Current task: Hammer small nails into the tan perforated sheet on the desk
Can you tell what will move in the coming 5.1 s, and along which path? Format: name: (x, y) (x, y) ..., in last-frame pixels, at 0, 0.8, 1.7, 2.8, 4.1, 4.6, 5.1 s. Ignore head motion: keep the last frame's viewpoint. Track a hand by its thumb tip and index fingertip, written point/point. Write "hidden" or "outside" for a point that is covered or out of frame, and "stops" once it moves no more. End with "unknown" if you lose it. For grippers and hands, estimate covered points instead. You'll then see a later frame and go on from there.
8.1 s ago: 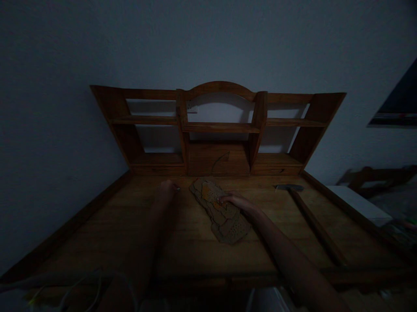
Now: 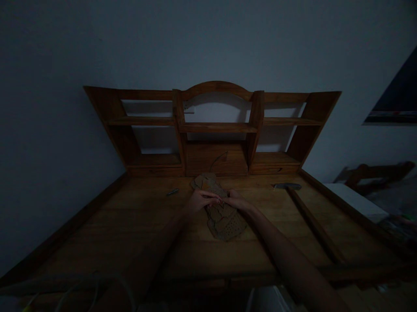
left hand: (219, 200)/(221, 200) (203, 180)/(205, 182) (205, 186)/(204, 188) (209, 190)/(206, 183) stops

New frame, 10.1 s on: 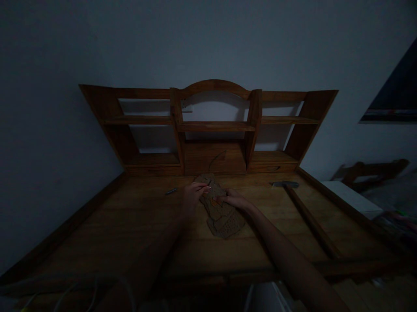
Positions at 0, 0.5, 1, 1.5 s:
few small metal nails: (209, 184) (205, 182) (205, 186) (203, 176)

